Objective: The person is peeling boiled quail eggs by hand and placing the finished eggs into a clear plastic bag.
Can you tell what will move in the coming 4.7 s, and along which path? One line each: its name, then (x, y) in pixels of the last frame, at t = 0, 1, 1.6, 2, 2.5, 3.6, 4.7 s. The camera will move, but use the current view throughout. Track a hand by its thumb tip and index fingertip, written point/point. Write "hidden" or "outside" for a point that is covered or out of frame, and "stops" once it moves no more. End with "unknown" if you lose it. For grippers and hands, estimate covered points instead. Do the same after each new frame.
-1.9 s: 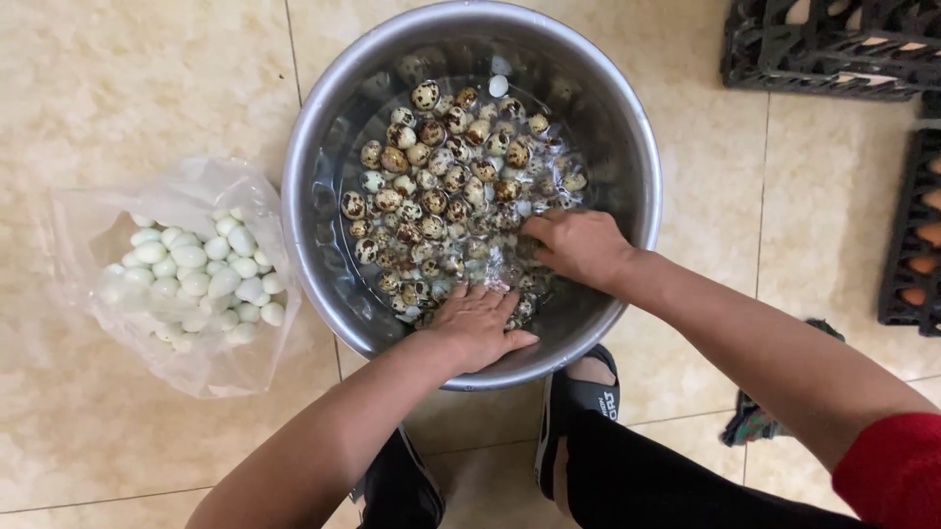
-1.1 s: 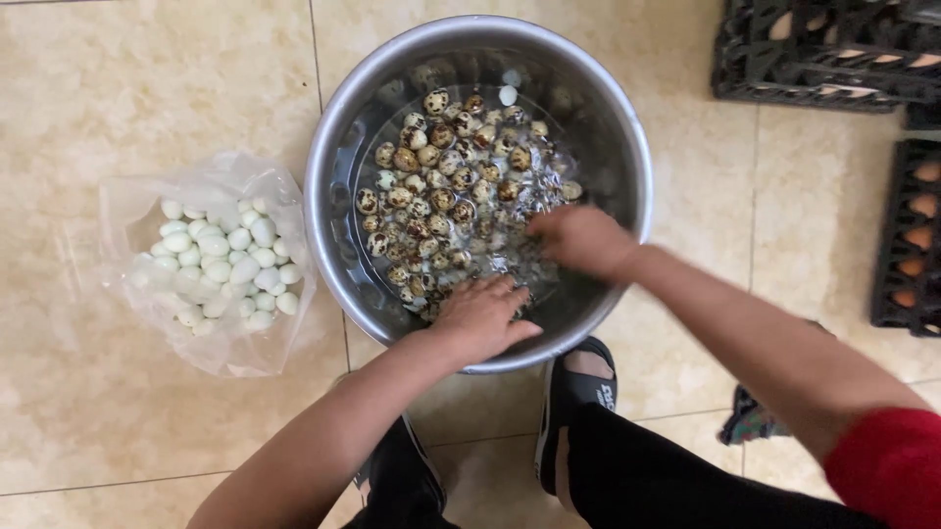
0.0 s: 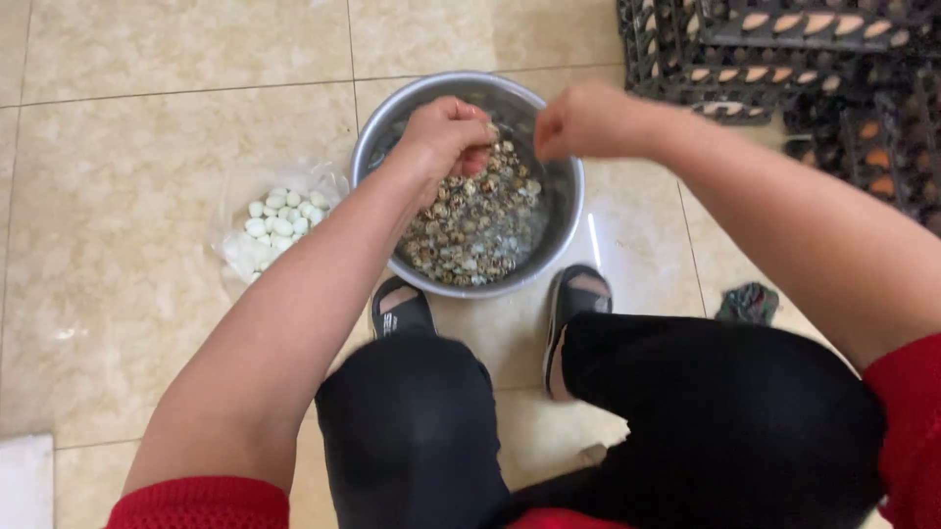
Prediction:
quail egg: hidden (466, 231) (477, 237) (494, 240) (523, 244) (549, 250) (570, 241)
left hand: (488, 131)/(485, 124) (464, 207)/(457, 215) (480, 225)/(475, 222) (498, 247)/(498, 225) (529, 260)/(514, 228) (511, 261)/(505, 253) (563, 244)/(557, 254)
right hand: (548, 154)/(542, 154) (562, 240)/(572, 230) (564, 279)/(549, 274) (556, 294)/(534, 287) (530, 239)/(529, 224) (551, 268)/(540, 242) (575, 262)/(564, 222)

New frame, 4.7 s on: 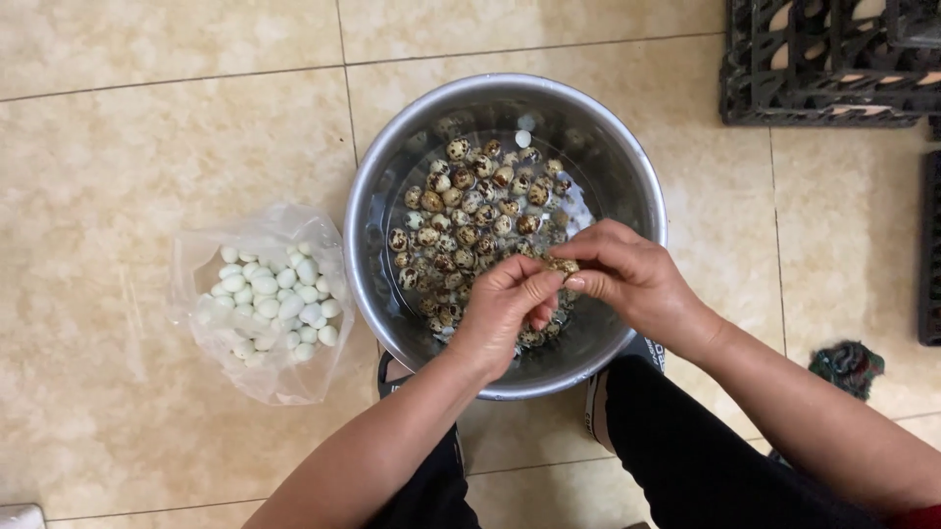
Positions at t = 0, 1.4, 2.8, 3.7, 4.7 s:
quail egg: (565, 267) (545, 275) (549, 277) stops
left hand: (558, 271)/(555, 280) (559, 288)/(546, 266) (555, 298)/(561, 265) (559, 299)/(552, 273) (557, 291)/(556, 262)
right hand: (569, 285)/(557, 250) (562, 274)/(562, 274) (587, 266)/(584, 263) (581, 267)/(577, 278) (584, 281)/(579, 277)

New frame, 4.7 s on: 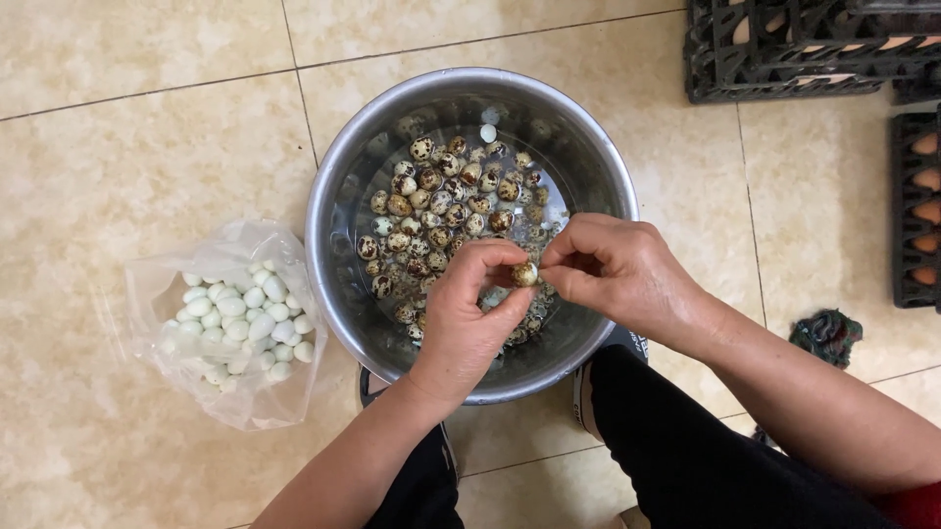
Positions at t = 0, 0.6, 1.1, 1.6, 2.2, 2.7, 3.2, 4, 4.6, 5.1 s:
left hand: (528, 288)/(523, 259) (528, 290)/(530, 271) (533, 286)/(523, 260) (535, 293)/(532, 269) (536, 288)/(533, 267) (538, 292)/(533, 254) (539, 288)/(527, 259) (540, 290)/(529, 261) (541, 292)/(535, 238) (545, 295)/(526, 262)
right hand: (555, 276)/(549, 273) (554, 273)/(549, 274) (557, 275)/(551, 269) (558, 270)/(546, 270) (557, 269)/(552, 278) (574, 257)/(573, 262) (558, 266)/(553, 271) (560, 263)/(558, 273) (583, 257)/(578, 258) (562, 267)/(555, 271)

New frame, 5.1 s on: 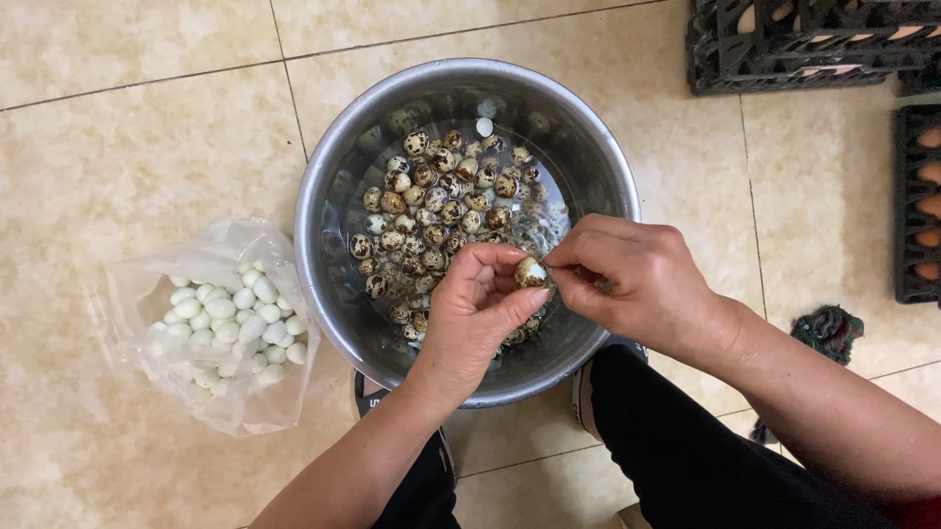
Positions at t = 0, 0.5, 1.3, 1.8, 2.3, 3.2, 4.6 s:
right hand: (562, 266)/(554, 270) (562, 262)/(562, 272) (561, 261)/(556, 266) (569, 254)/(570, 267) (575, 258)/(566, 253) (574, 259)/(570, 266) (559, 279)/(554, 280)

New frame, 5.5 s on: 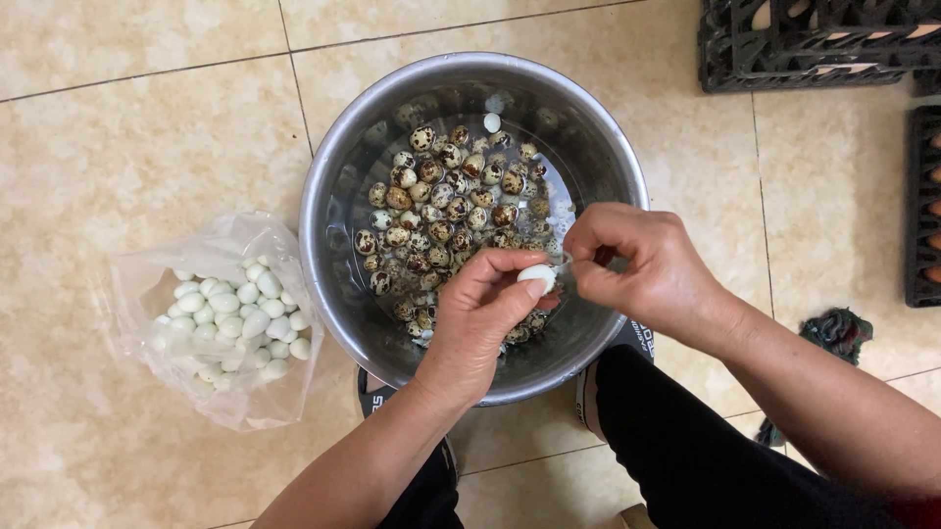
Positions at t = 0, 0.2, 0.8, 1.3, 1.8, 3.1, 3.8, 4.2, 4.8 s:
quail egg: (537, 279) (539, 279) (534, 279) (538, 281) (543, 279) (523, 259) (493, 256) (468, 263) (267, 294)
strip of eggshell: hidden hidden hidden hidden hidden (578, 244) (583, 239) (592, 218) hidden
left hand: (543, 283)/(542, 259) (538, 287)/(544, 257) (545, 296)/(523, 224) (548, 299)/(514, 223) (553, 299)/(522, 221) (510, 266)/(522, 231) (483, 269)/(488, 243) (449, 272)/(469, 246) (235, 299)/(278, 287)
right hand: (581, 265)/(584, 274) (588, 261)/(590, 267) (564, 278)/(559, 270) (562, 277)/(556, 276) (577, 266)/(572, 275) (611, 256)/(611, 259) (629, 239)/(622, 235) (634, 228)/(624, 218) (563, 296)/(566, 283)

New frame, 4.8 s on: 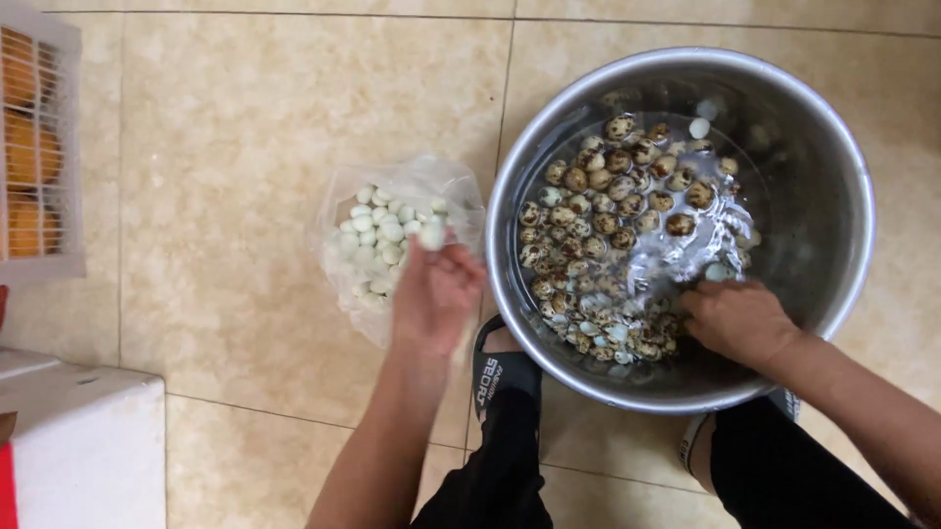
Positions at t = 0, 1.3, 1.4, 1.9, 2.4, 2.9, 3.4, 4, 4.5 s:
speckled quail egg: hidden (642, 286) (649, 284) (659, 283) (665, 288) stops
left hand: (406, 232)/(444, 232) (643, 281)/(636, 278) (646, 282)/(643, 275) (651, 294)/(652, 270) (658, 294)/(658, 274) (658, 283)/(663, 265) (662, 290)/(663, 279) (661, 281)/(666, 264) (666, 292)/(660, 277)
right hand: (692, 325)/(699, 313) (644, 303)/(651, 271) (656, 305)/(658, 254) (677, 284)/(677, 273) (682, 283)/(679, 274) (691, 279)/(687, 268) (685, 278)/(681, 280) (698, 284)/(698, 279) (701, 287)/(697, 290)

